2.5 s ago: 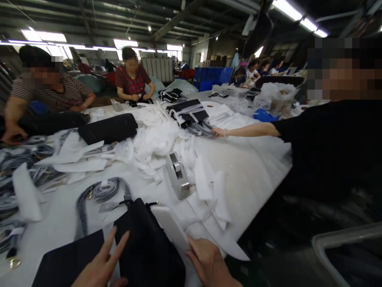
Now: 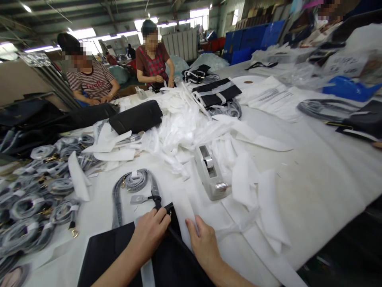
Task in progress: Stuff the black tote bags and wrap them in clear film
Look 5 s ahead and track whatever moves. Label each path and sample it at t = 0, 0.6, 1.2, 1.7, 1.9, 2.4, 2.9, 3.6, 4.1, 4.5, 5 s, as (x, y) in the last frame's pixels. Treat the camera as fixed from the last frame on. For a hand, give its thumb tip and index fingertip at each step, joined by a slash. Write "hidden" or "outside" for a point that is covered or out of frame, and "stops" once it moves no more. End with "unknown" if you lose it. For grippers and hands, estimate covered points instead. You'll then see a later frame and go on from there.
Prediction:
black tote bag: (140, 259) (140, 258) (141, 260) (135, 258) (135, 257) (133, 256) (133, 258) (141, 257) (140, 255) stops
white foam insert: (186, 215) (187, 216) (179, 210) (176, 201) (176, 201) (176, 201) (176, 201) (180, 212) (188, 206) (176, 208) (174, 206)
left hand: (161, 223)/(166, 223) (159, 233)/(164, 228) (164, 215)/(162, 214) (160, 213)/(156, 212) (157, 214)/(154, 214) (154, 214)/(153, 216) (154, 209)/(155, 201) (161, 209)/(169, 197) (169, 206)/(175, 210) (160, 209)/(162, 208) (155, 206)/(153, 203)
right hand: (188, 219)/(192, 231) (192, 221)/(192, 229) (185, 221)/(177, 217) (182, 225)/(172, 226) (184, 222)/(174, 217) (172, 231)/(163, 218) (172, 222)/(167, 220) (185, 223)/(192, 206) (195, 217)/(195, 208) (185, 219)/(184, 219) (176, 217)/(182, 226)

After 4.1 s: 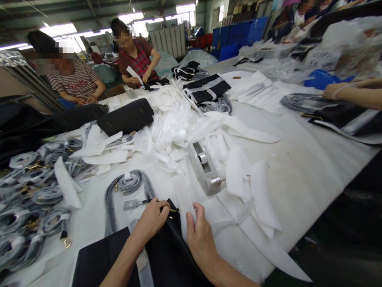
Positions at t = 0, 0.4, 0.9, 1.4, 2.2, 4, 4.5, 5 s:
black tote bag: (138, 257) (138, 258) (136, 257) (138, 265) outside outside (130, 279) outside
white foam insert: (183, 203) (172, 207) (170, 204) (197, 263) (186, 250) hidden hidden hidden
clear film strip: (233, 221) (233, 221) (233, 221) (233, 221) (233, 221) outside outside outside
left hand: (166, 205)/(171, 208) (156, 209)/(158, 208) (151, 206)/(148, 204) (172, 214)/(177, 208) (174, 210)/(176, 209) outside outside unknown
right hand: (192, 214)/(192, 205) (182, 216)/(181, 216) (173, 215)/(180, 224) (175, 227)/(176, 230) (204, 261)/(197, 265) (155, 272)/(157, 235) (157, 267)/(159, 231) (156, 273)/(155, 244)

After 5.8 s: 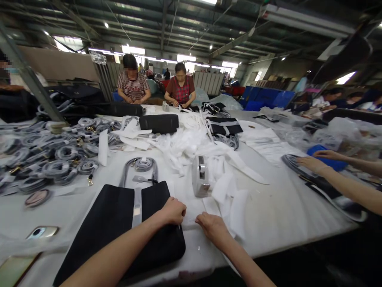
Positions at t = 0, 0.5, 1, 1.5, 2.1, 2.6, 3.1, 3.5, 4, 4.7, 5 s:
black tote bag: (128, 227) (128, 227) (128, 227) (128, 227) (128, 227) (128, 227) (129, 225) (138, 225) (140, 220) (140, 222) (140, 227)
clear film strip: (191, 221) (193, 220) (194, 219) (196, 221) (196, 215) (191, 206) (46, 239) (46, 239) (42, 235) outside (118, 223)
left hand: (181, 217)/(184, 216) (180, 219)/(181, 219) (180, 220)/(181, 221) (180, 220)/(181, 221) (188, 219)/(184, 216) (180, 215)/(181, 213) (170, 207)/(176, 198) (40, 253)/(41, 253) (67, 231)/(68, 231) (30, 213)/(44, 200) (128, 219)/(134, 204)
right hand: (198, 220)/(198, 223) (207, 219)/(203, 222) (208, 218)/(203, 220) (211, 215)/(208, 219) (208, 210)/(207, 212) unknown

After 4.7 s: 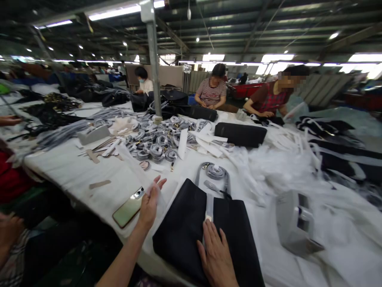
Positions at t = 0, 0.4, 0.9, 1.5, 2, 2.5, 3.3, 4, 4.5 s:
black tote bag: (206, 235) (204, 239) (204, 237) (201, 238) (200, 238) (202, 239) (203, 240) (203, 243) (203, 239)
clear film strip: (140, 174) (203, 231) (205, 231) (222, 245) (224, 247) (224, 247) (244, 262) (263, 268) (232, 246)
left hand: (156, 185)/(160, 178) (208, 230)/(214, 218) (217, 241)/(222, 225) (223, 251)/(226, 229) (224, 255)/(226, 232) (222, 259)/(235, 244) outside/(263, 273) outside/(266, 273) outside/(265, 274)
right hand: (200, 242)/(203, 223) (203, 246)/(202, 225) (215, 267)/(210, 236) (255, 257)/(254, 244) (252, 253)/(252, 242) (256, 257)/(249, 247) (288, 272)/(285, 283) (335, 286)/outside (255, 236)/(255, 254)

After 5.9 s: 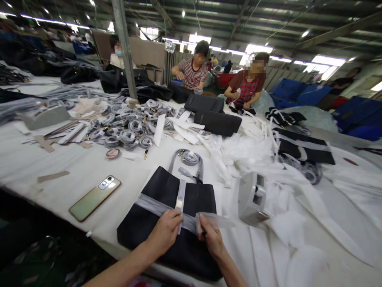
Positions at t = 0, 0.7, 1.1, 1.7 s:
clear film strip: (182, 218) (177, 218) (176, 215) (172, 215)
left hand: (176, 221)/(187, 219) (180, 215)/(170, 200) (162, 207)/(164, 194) (155, 205)/(162, 197)
right hand: (201, 213)/(199, 235) (187, 233)/(181, 227) (186, 223)/(181, 222) (180, 218)/(177, 213)

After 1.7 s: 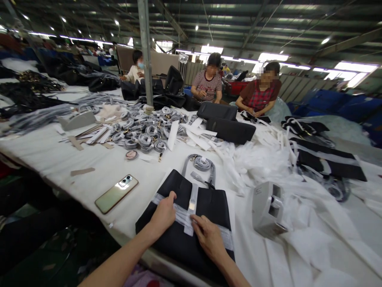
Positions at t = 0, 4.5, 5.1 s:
clear film strip: (186, 218) (180, 221) (199, 226)
piece of clear tape: hidden (273, 234) (187, 209)
left hand: (170, 207)/(176, 199) (275, 242)/(270, 246) (194, 200)/(185, 208)
right hand: (194, 222)/(191, 217) (183, 235)/(180, 224) (178, 233)/(174, 216)

